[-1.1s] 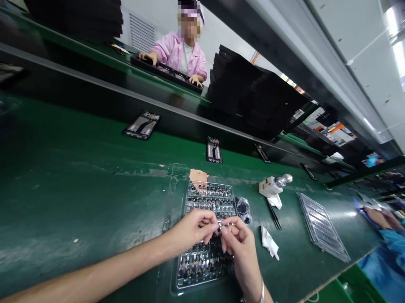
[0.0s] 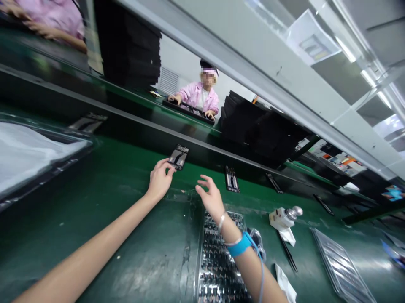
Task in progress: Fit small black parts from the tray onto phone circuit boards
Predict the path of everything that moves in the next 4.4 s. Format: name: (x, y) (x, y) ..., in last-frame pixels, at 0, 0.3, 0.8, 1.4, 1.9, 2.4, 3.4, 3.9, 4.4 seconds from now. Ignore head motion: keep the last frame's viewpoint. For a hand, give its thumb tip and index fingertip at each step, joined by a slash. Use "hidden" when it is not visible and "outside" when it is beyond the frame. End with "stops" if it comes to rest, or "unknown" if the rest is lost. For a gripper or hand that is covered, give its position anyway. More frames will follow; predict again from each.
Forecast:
open phone with exposed circuit board: (178, 157) (178, 155) (188, 166) (253, 265) (251, 270) (253, 265) (238, 275) (239, 274) (230, 274)
small black part: (174, 169) (184, 180) (204, 202) (241, 240) hidden hidden (235, 247) (235, 245) (231, 247)
left hand: (175, 169)/(176, 172) (165, 165)/(167, 169) (186, 163)/(184, 170) (242, 240)/(237, 249) (235, 249)/(240, 250) (237, 240)/(238, 232) (237, 248)/(231, 251) (237, 240)/(232, 251) (233, 249)/(229, 245)
right hand: (198, 185)/(201, 177) (174, 168)/(176, 162) (204, 175)/(198, 176) (255, 240)/(247, 228) (248, 255)/(240, 239) (252, 247)/(239, 235) (237, 249)/(239, 260) (239, 246)/(242, 259) (232, 249)/(240, 264)

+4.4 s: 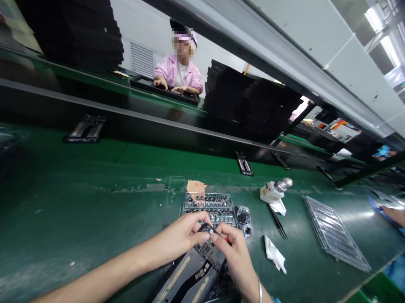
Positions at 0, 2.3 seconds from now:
open phone with exposed circuit board: (193, 269) (199, 255)
left hand: (212, 233)/(210, 229) (208, 225)/(234, 253)
right hand: (211, 233)/(220, 247) (249, 222)/(245, 239)

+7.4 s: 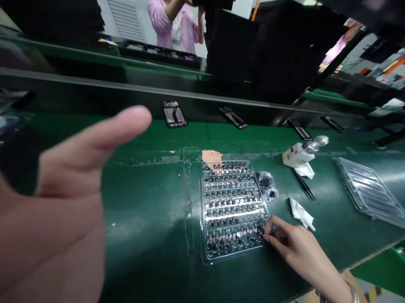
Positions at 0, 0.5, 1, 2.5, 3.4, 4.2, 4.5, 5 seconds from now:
open phone with exposed circuit board: (174, 114) (174, 114) (174, 114) (174, 114) (174, 114) (174, 114) (201, 109) (189, 123)
small black part: (262, 233) (264, 232) (262, 226) (242, 219) (239, 209) (190, 157) (193, 158) (187, 141)
right hand: (267, 235)/(268, 236) (267, 233)/(269, 238) (266, 225)/(266, 232) (271, 201)/(270, 201) (256, 221)/(253, 207) (216, 125)/(223, 116) (212, 120)/(217, 116) (208, 145)/(217, 133)

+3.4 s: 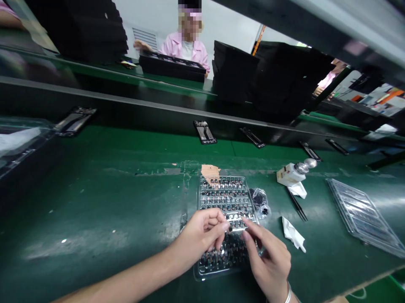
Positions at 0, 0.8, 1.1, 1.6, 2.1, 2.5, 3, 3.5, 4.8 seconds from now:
open phone with exposed circuit board: (204, 131) (204, 131) (206, 131) (194, 145) (230, 212) (235, 246) (224, 256) (229, 252) (217, 264)
small black part: (230, 225) (190, 172) (193, 173) (189, 159) (224, 211) (209, 187) (222, 210) hidden (227, 221)
left hand: (233, 225)/(225, 233) (188, 169)/(188, 174) (193, 170)/(193, 176) (185, 160)/(184, 167) (226, 209)/(220, 218) (206, 188)/(208, 195) (214, 214)/(221, 217) (212, 225)/(221, 220) (225, 223)/(220, 229)
right hand: (246, 238)/(243, 223) (216, 144)/(222, 136) (212, 138)/(217, 135) (206, 162)/(215, 152) (271, 205)/(274, 184) (248, 211)/(237, 202) (234, 223)/(223, 213) (234, 219)/(224, 212) (227, 221)/(233, 228)

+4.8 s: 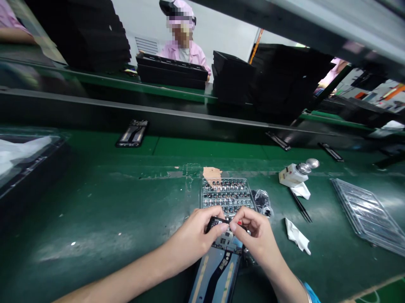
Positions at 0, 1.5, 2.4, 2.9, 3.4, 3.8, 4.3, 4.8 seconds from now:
open phone with exposed circuit board: (218, 265) (213, 244) (213, 151) (237, 147) stops
small black part: hidden hidden hidden hidden (233, 197) (226, 212) (222, 219) (225, 219)
left hand: (227, 224)/(221, 231) (218, 233)/(251, 226) (204, 185)/(205, 170) (208, 195)/(217, 190) (210, 197)/(215, 195) (223, 208)/(215, 225) (222, 214)/(220, 230) (224, 218)/(224, 226)
right hand: (229, 223)/(235, 230) (243, 214)/(250, 226) (229, 153)/(225, 154) (238, 184)/(238, 185) (234, 197)/(235, 200) (232, 209)/(236, 214) (260, 237)/(261, 243) (274, 221)/(272, 217)

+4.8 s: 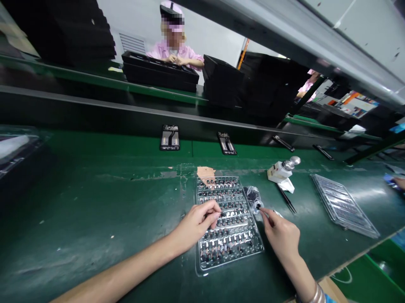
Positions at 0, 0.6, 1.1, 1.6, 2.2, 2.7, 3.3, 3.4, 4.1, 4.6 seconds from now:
open phone with exposed circuit board: (170, 137) (170, 137) (170, 137) (170, 137) (170, 137) (170, 137) (170, 137) (170, 137) (201, 138) (207, 139)
small black part: (221, 213) (222, 215) (223, 216) (222, 216) (222, 217) (222, 218) (221, 214) (222, 213) (221, 207) (199, 178)
left hand: (220, 213)/(220, 220) (223, 214)/(219, 222) (226, 216)/(220, 224) (225, 214)/(220, 223) (225, 216)/(220, 224) (223, 218)/(219, 225) (222, 210)/(219, 219) (223, 210)/(218, 219) (223, 204)/(218, 214) (198, 176)/(199, 183)
right hand: (264, 213)/(262, 210) (258, 209)/(258, 209) (261, 209)/(259, 208) (261, 212)/(258, 208) (257, 212)/(256, 211) (226, 221)/(225, 219) (232, 226)/(224, 215) (234, 214)/(230, 201) (197, 148)/(204, 144) (217, 161)/(222, 150)

